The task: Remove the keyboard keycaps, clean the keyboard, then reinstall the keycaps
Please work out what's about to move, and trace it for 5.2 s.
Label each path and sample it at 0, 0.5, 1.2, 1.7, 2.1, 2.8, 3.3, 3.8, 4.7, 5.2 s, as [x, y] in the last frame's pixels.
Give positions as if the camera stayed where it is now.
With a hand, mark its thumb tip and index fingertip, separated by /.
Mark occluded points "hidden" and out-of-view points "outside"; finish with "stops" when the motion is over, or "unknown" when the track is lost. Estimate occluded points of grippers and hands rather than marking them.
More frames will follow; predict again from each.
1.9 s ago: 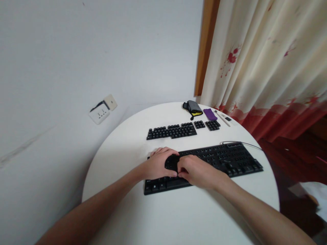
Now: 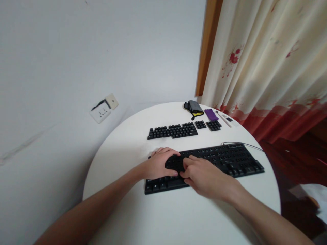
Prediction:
black keyboard: [205, 165] [204, 166] [189, 167] [192, 168] stops
black keycap: hidden hidden hidden hidden [174, 137] [175, 138] [174, 138] [175, 138] [182, 152] [182, 152]
left hand: [177, 175]/[181, 157] [179, 187]/[183, 153] [164, 188]/[172, 151] [166, 142]/[170, 142] [171, 138]/[174, 136] [174, 140]/[176, 137] [174, 139]/[176, 136] [176, 140]/[177, 138] [172, 173]/[175, 171] [172, 175]/[176, 175]
right hand: [185, 179]/[185, 181] [187, 165]/[189, 171] [182, 164]/[172, 165] [177, 172]/[165, 173] [177, 167]/[165, 163] [177, 164]/[168, 162] [179, 163]/[170, 164] [184, 152]/[178, 154] [183, 155]/[182, 154] [183, 155]/[182, 154]

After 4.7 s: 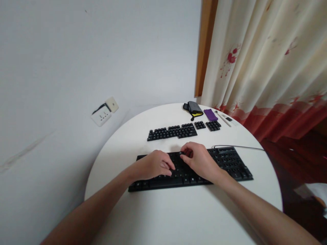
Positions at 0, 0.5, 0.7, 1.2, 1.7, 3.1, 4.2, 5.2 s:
black keycap: [181, 153] [181, 153] [181, 154] [181, 156] [176, 171] [174, 173] [174, 173] hidden
left hand: [172, 175]/[174, 172] [172, 176]/[175, 176] [172, 178]/[174, 177] [172, 175]/[173, 175] [172, 175]/[172, 175] [172, 175]/[172, 175] [174, 172]/[172, 173] [181, 139]/[183, 137]
right hand: [182, 156]/[181, 155] [182, 156]/[181, 155] [182, 157]/[180, 154] [183, 159]/[179, 156] [178, 173]/[175, 173] [177, 175]/[177, 175] [177, 175]/[177, 175] [177, 162]/[181, 167]

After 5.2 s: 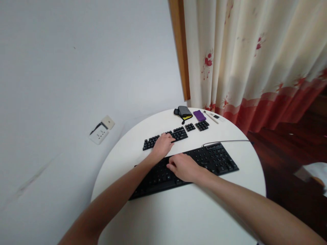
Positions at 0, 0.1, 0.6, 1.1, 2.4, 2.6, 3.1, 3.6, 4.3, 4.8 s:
black keycap: [174, 141] [174, 141] [174, 141] [176, 147] [177, 155] [177, 155] [177, 170] [177, 174] stops
left hand: [173, 143]/[175, 141] [173, 143]/[175, 141] [174, 143]/[175, 140] [176, 149]/[177, 148] [174, 176]/[179, 176] [175, 178]/[179, 177] [175, 176]/[179, 178] [174, 173]/[175, 175] stops
right hand: [168, 166]/[173, 170] [168, 165]/[173, 170] [169, 164]/[174, 169] [179, 151]/[178, 148] [178, 157]/[175, 155] [179, 157]/[177, 158] [181, 171]/[178, 171] [180, 175]/[177, 175] [179, 175]/[178, 176] [179, 175]/[180, 173]

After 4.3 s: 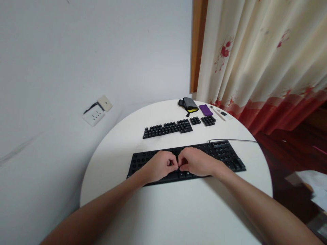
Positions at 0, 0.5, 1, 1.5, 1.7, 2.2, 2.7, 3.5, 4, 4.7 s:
black keycap: hidden hidden hidden [185, 131] [185, 131] [185, 131] [185, 134] [189, 139] [188, 141] [191, 156]
left hand: [177, 167]/[177, 170] [177, 167]/[178, 170] [177, 167]/[178, 170] [179, 158]/[179, 161] [176, 143]/[178, 141] [180, 134]/[183, 131] [181, 136]/[183, 136] [185, 165]/[189, 165] [186, 168]/[190, 168] [187, 171]/[188, 172]
right hand: [182, 169]/[181, 169] [182, 168]/[183, 166] [181, 164]/[182, 165] [189, 135]/[188, 130] [190, 135]/[189, 130] [187, 137]/[188, 130] [190, 137]/[187, 134] [190, 141]/[188, 139] [188, 143]/[186, 142] [194, 156]/[191, 155]

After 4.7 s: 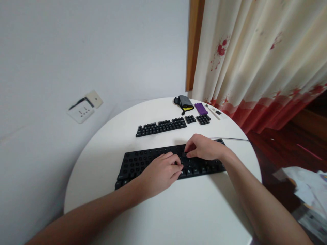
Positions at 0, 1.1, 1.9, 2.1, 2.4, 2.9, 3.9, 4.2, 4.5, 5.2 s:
black keycap: [186, 155] [187, 165] [186, 165] [186, 166] [187, 166] hidden hidden hidden hidden hidden
left hand: [181, 171]/[182, 172] [181, 170]/[184, 173] [182, 170]/[184, 173] [181, 170]/[183, 173] [182, 171]/[180, 174] [183, 168]/[187, 165] [185, 167]/[189, 164] [184, 162]/[189, 161] [193, 134]/[195, 133] [201, 124]/[201, 123]
right hand: [188, 156]/[185, 155] [192, 166]/[189, 165] [192, 166]/[189, 166] [191, 166]/[191, 164] [191, 167]/[192, 160] [193, 167]/[194, 160] [207, 122]/[206, 118] [203, 125]/[203, 120] [202, 126]/[202, 121] [205, 125]/[202, 122]

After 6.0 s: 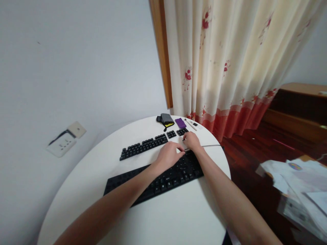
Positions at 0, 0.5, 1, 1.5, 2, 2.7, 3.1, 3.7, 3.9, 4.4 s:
black keycap: [184, 151] [193, 167] [194, 172] hidden hidden hidden hidden hidden hidden hidden
black keycap: [184, 140] [184, 133] [184, 131] [190, 143] [196, 164] [197, 166] [197, 169] hidden hidden hidden
black keycap: hidden hidden [186, 141] [186, 141] [186, 141] [186, 141] [186, 141] [188, 141] [187, 141] [201, 164]
left hand: [184, 152]/[185, 152] [193, 166]/[195, 167] [196, 170]/[196, 172] [197, 173]/[197, 171] [195, 172]/[197, 172] [195, 172]/[196, 172] [195, 174]/[196, 173] [198, 177]/[200, 168] stops
right hand: [185, 140]/[183, 139] [184, 135]/[184, 134] [185, 132]/[183, 130] [191, 144]/[189, 142] [199, 165]/[195, 164] [198, 166]/[195, 166] [196, 175]/[195, 168] [189, 142]/[186, 139] [189, 141]/[187, 141] [204, 164]/[200, 166]

